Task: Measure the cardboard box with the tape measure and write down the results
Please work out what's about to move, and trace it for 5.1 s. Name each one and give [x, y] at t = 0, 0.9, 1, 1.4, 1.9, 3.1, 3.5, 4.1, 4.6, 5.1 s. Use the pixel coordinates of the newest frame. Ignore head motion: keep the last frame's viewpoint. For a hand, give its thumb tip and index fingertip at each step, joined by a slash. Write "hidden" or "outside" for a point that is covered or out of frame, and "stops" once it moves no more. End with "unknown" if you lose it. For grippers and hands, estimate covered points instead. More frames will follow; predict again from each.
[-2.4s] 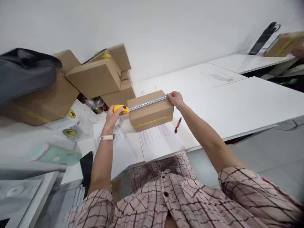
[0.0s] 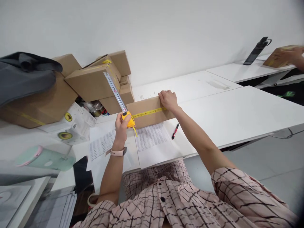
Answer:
small cardboard box with yellow tape: [150, 112] [145, 106] [145, 106] [146, 107] [150, 116] [167, 112] stops
yellow tape measure: [128, 120] [165, 132] [164, 133] [164, 132] [152, 161] [138, 112] [148, 112] [156, 110] stops
paper sheet with printed table: [156, 143] [156, 143] [156, 143] [156, 143] [156, 143] [153, 146] [161, 147] [177, 143] [175, 143] [176, 140]
left hand: [130, 115]/[127, 113] [169, 129]/[165, 128] [169, 130]/[164, 128] [170, 132]/[163, 128] [158, 165]/[149, 152] [142, 118]/[140, 107] [156, 124]/[153, 110] [163, 123]/[161, 110] stops
right hand: [160, 93]/[159, 98] [150, 88]/[155, 94] [150, 89]/[155, 94] [151, 88]/[155, 94] [158, 112]/[161, 110] [159, 164]/[158, 147] [169, 163]/[168, 148] [188, 159]/[186, 145] [182, 158]/[182, 143] [194, 132]/[196, 131]

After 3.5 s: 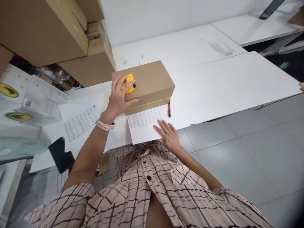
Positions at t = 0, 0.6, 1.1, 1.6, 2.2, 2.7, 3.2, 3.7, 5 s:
yellow tape measure: [128, 84] [139, 82] stops
red and black pen: [169, 109] [169, 109] [169, 109] [169, 109] [194, 110] [167, 123] [158, 119] stops
paper sheet with printed table: [146, 125] [163, 121] [161, 120] [162, 118] stops
left hand: [139, 101]/[134, 82] [147, 98]/[145, 82] [147, 100]/[146, 82] [148, 99]/[147, 82] [149, 100]/[146, 81] [149, 139]/[152, 131] [151, 137]/[153, 129] stops
right hand: [154, 139]/[154, 126] [172, 135]/[172, 122] [167, 134]/[169, 120] [182, 108]/[184, 107] [197, 111]/[194, 105] [171, 118]/[159, 116] [146, 120]/[150, 121] [149, 121]/[154, 125] [149, 121]/[153, 124]

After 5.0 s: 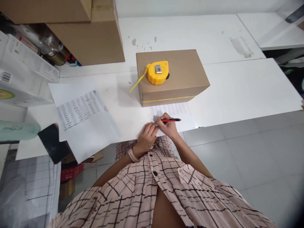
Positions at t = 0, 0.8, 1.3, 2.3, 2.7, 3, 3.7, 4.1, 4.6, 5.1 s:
yellow tape measure: [158, 72] [158, 72] [158, 72] [158, 72] [158, 72] [158, 72] [158, 72] [166, 83] [130, 73] [110, 71]
red and black pen: [170, 120] [170, 119] [170, 120] [170, 120] [170, 120] [170, 120] [195, 112] [265, 137] stops
left hand: [158, 135]/[158, 126] [157, 135]/[159, 126] [157, 134]/[159, 126] [157, 134]/[159, 126] [157, 135]/[159, 126] [157, 135]/[159, 126] [161, 90]/[156, 69] [174, 90]/[169, 65] [137, 73]/[126, 57] [112, 63]/[108, 64]
right hand: [157, 118]/[162, 122] [157, 118]/[162, 122] [158, 117]/[163, 121] [158, 117]/[163, 122] [158, 117]/[163, 121] [159, 117]/[164, 122] [198, 110]/[194, 101] [211, 94]/[203, 89] [230, 49]/[228, 52] [195, 63]/[194, 67]

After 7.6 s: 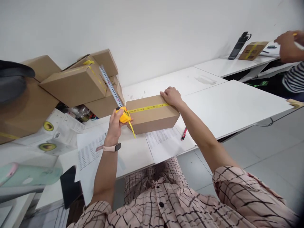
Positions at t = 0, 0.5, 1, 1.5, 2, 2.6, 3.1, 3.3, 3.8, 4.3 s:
small cardboard box with yellow tape: [153, 114] [150, 117] [150, 118] [150, 118] [148, 116] [145, 116] [145, 112] stops
yellow tape measure: [124, 116] [152, 142] [162, 148] [160, 149] [124, 137] [132, 143] [159, 177] [157, 167] [133, 113] [137, 109]
left hand: [125, 110]/[124, 111] [151, 132]/[158, 134] [160, 138]/[166, 140] [158, 143]/[164, 141] [126, 134]/[122, 128] [136, 143]/[130, 138] [164, 187]/[163, 166] [164, 176]/[155, 151] [140, 120]/[131, 108] [142, 112]/[137, 105]
right hand: [160, 92]/[163, 97] [159, 93]/[156, 94] [154, 96]/[152, 100] [155, 92]/[153, 94] [167, 105]/[163, 101] [166, 118]/[166, 110] [200, 123]/[191, 118] [185, 136]/[182, 138] [184, 127]/[189, 125] [189, 127]/[185, 125]

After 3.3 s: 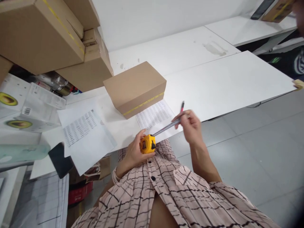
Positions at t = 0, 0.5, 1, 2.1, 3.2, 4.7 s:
yellow tape measure: [148, 144] [119, 86] [126, 81] stops
red and black pen: [181, 109] [182, 110] [185, 110] [156, 120] stops
left hand: [154, 153]/[146, 130] [129, 96]/[115, 78] [132, 85]/[126, 76] [152, 139]/[151, 130] stops
right hand: [180, 116]/[177, 118] [179, 106]/[185, 103] [185, 105]/[181, 103] [147, 122]/[151, 124] stops

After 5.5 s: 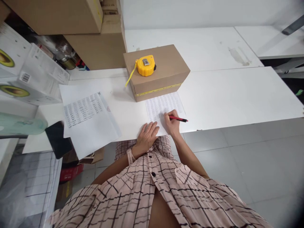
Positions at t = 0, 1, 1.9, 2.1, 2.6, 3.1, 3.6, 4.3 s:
yellow tape measure: [146, 65] [148, 71] [104, 72] [112, 70] [120, 84] [166, 99] [171, 104] [119, 79]
red and black pen: [177, 118] [197, 116] stops
left hand: [158, 136]/[158, 127] [157, 73]/[147, 55] [105, 62]/[102, 66] [112, 60]/[110, 64] [125, 78]/[124, 75] [169, 82]/[170, 91] [177, 91]/[174, 98] [120, 69]/[116, 66]
right hand: [165, 113]/[168, 117] [203, 105]/[199, 100] [182, 58]/[184, 59] [175, 60]/[175, 64] [185, 52]/[185, 59] [154, 45]/[152, 45] [156, 49]/[151, 49] [185, 49]/[181, 55]

